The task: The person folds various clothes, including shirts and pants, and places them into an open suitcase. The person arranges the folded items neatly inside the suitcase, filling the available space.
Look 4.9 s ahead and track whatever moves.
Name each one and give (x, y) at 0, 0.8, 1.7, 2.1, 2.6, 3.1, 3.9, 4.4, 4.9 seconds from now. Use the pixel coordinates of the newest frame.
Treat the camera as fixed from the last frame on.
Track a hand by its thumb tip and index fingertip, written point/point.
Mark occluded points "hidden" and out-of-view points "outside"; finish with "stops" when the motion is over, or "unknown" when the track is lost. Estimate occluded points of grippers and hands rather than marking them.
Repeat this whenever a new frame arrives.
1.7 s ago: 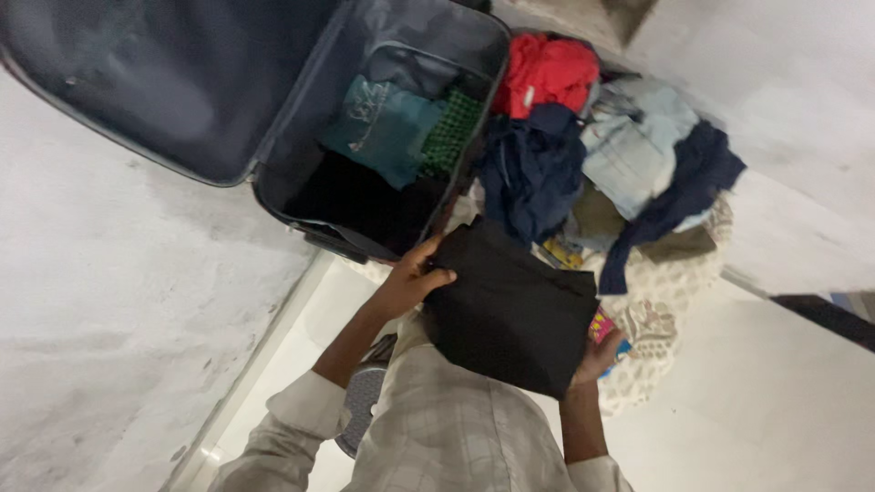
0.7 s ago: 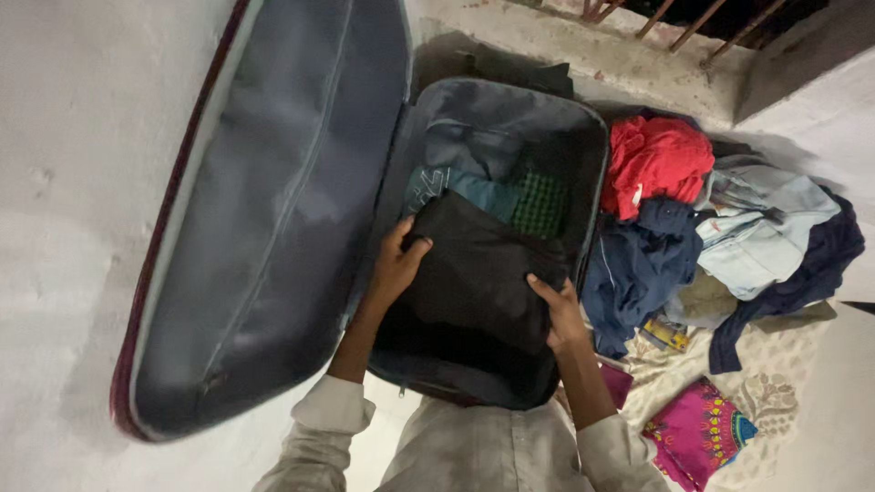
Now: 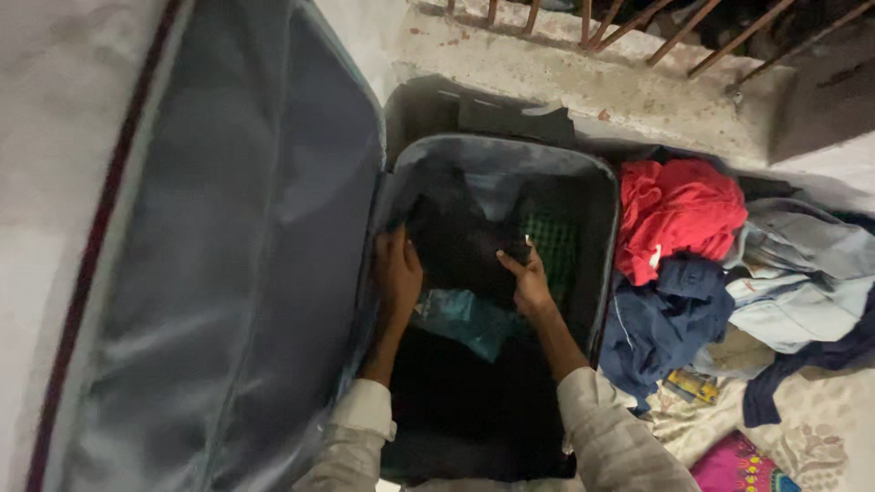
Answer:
folded black garment: (462, 239) (467, 230) (462, 226) (461, 209) stops
pink patterned folded cloth: (741, 469) (741, 469) (741, 469) (741, 469) (741, 469) (728, 482) (741, 485) (738, 481) (745, 491)
left hand: (409, 243)/(401, 221) (431, 210)/(425, 183) (463, 235)/(441, 210) (470, 292)/(453, 272) (589, 398)/(592, 374) outside/(703, 471) outside/(702, 491) outside/(680, 479) (689, 491)/outside
right hand: (501, 252)/(505, 233) (502, 209)/(526, 192) (484, 241)/(499, 212) (548, 328)/(558, 298) (679, 451)/(690, 428) (744, 489)/(757, 486) outside outside outside

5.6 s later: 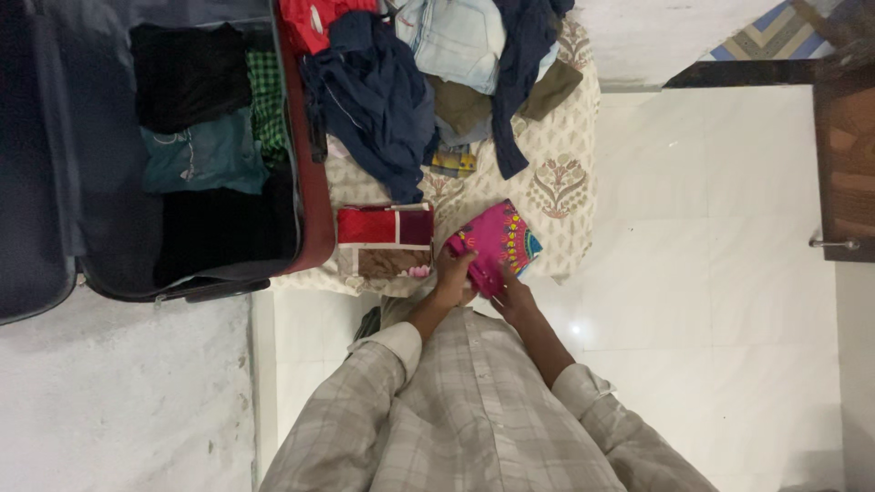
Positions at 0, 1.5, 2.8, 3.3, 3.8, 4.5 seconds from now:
pink patterned folded cloth: (494, 246) (298, 246) (171, 156) (168, 160) (173, 161) (180, 159)
left hand: (475, 253)/(468, 241) (239, 236)/(230, 221) (134, 154)/(106, 136) (170, 165)/(140, 136) (174, 166)/(145, 138) (261, 164)/(250, 134)
right hand: (509, 264)/(497, 273) (340, 225)/(336, 217) (203, 166)/(217, 143) (181, 165)/(183, 136) (193, 175)/(191, 143) (344, 148)/(352, 144)

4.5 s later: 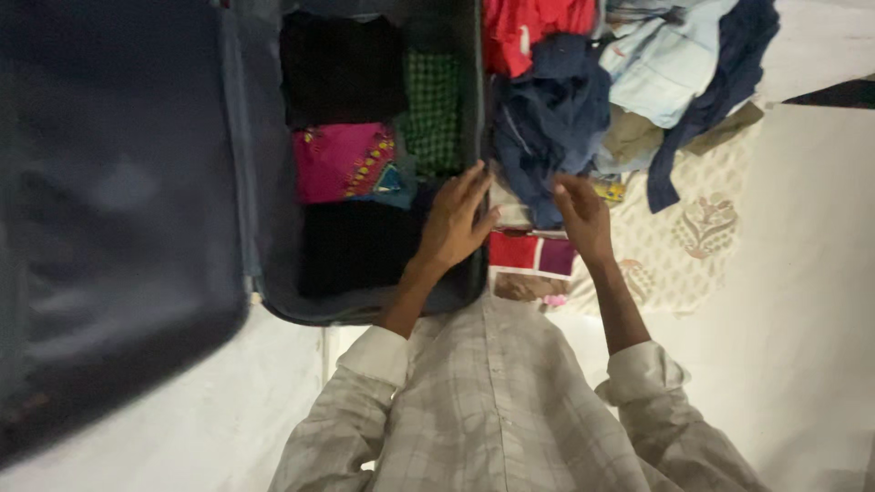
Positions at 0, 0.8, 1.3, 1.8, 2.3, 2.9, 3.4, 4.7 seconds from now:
red, purple and brown patchwork cloth: (530, 268) (517, 256) (520, 255) (575, 250) (564, 275) (404, 225) (329, 148) (320, 148)
left hand: (498, 211)/(488, 175) (486, 272)/(455, 259) (507, 269)/(495, 260) (584, 277)/(583, 259) (526, 304)/(523, 271) (343, 226)/(352, 216) (295, 158)/(281, 154) (337, 164)/(302, 129)
right hand: (558, 191)/(558, 182) (545, 268)/(568, 254) (550, 269)/(558, 265) (585, 261)/(563, 270) (606, 266)/(584, 261) (454, 210)/(452, 195) (367, 134)/(370, 128) (342, 164)/(344, 129)

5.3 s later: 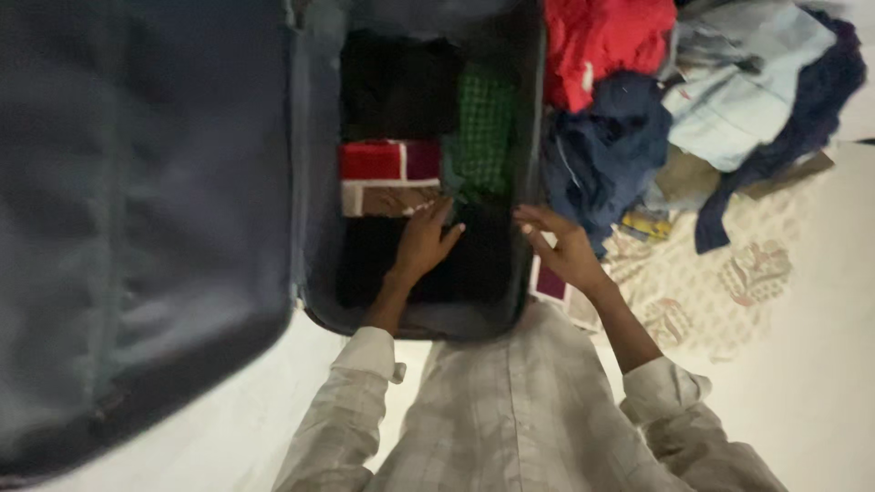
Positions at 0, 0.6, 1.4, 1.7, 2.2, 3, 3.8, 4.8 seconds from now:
beige and purple patchwork cloth: (558, 287) (546, 286) (558, 291) (579, 306) (644, 301) (497, 307) (425, 263) (377, 144)
left hand: (462, 226)/(450, 196) (543, 314)/(530, 296) (522, 289)/(510, 293) (542, 301)/(526, 296) (593, 328)/(577, 304) (459, 345)/(425, 295) (377, 280)/(363, 262) (338, 156)/(320, 136)
right hand: (527, 228)/(522, 211) (579, 294)/(586, 285) (577, 305)/(577, 299) (613, 313)/(606, 300) (679, 315)/(674, 289) (559, 276)/(548, 239) (491, 251)/(482, 228) (436, 163)/(445, 132)

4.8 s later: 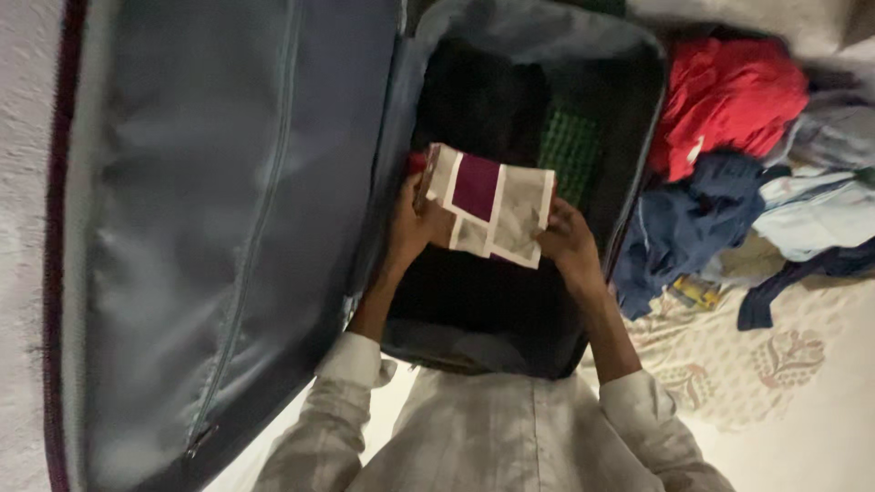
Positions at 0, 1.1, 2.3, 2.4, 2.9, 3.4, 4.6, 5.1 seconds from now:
beige and purple patchwork cloth: (487, 205) (444, 281) (449, 283) (448, 283) (447, 280) (474, 283) stops
left hand: (438, 200)/(424, 175) (405, 273)/(393, 247) (453, 289)/(434, 237) (445, 307)/(426, 244) (430, 301)/(424, 249) (546, 340)/(533, 294) (592, 369)/(574, 334) (627, 363)/(628, 325)
right hand: (537, 234)/(551, 202) (488, 299)/(503, 276) (460, 301)/(476, 251) (460, 318)/(473, 263) (466, 328)/(474, 278) (551, 375)/(550, 345) (630, 359)/(650, 331) (631, 342)/(648, 319)

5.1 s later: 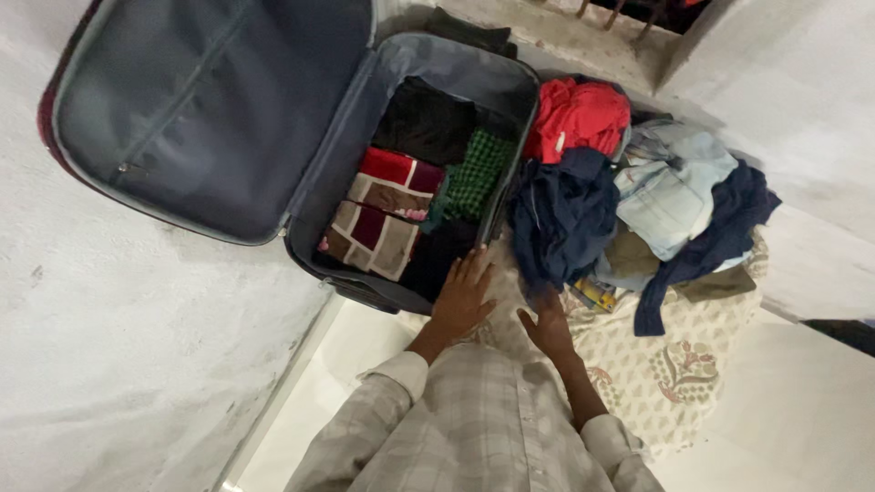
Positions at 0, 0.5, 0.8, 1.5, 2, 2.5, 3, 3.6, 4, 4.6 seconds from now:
navy garment with thin white piping: (562, 216) (562, 216) (560, 216) (599, 329) (739, 284) (684, 326) stops
grey-blue pants: hidden hidden hidden (568, 225) (568, 225) (589, 252) (587, 271) (618, 337) (638, 355) (658, 341)
left hand: (496, 300)/(492, 261) (492, 295)/(488, 266) (494, 296)/(489, 268) (499, 291)/(496, 263) (542, 272)/(545, 242) (560, 233)/(561, 225) (582, 252)/(578, 250) (572, 278)/(566, 265) (634, 335)/(639, 274) (627, 346)/(620, 313)
right hand: (520, 312)/(532, 290) (532, 255)/(548, 235) (536, 240)/(542, 243) (669, 331)/(662, 332) (744, 283)/(731, 281) (599, 363)/(597, 358) (572, 352)/(604, 327) (637, 347)/(660, 326) (657, 355)/(653, 338) (655, 364)/(725, 337)

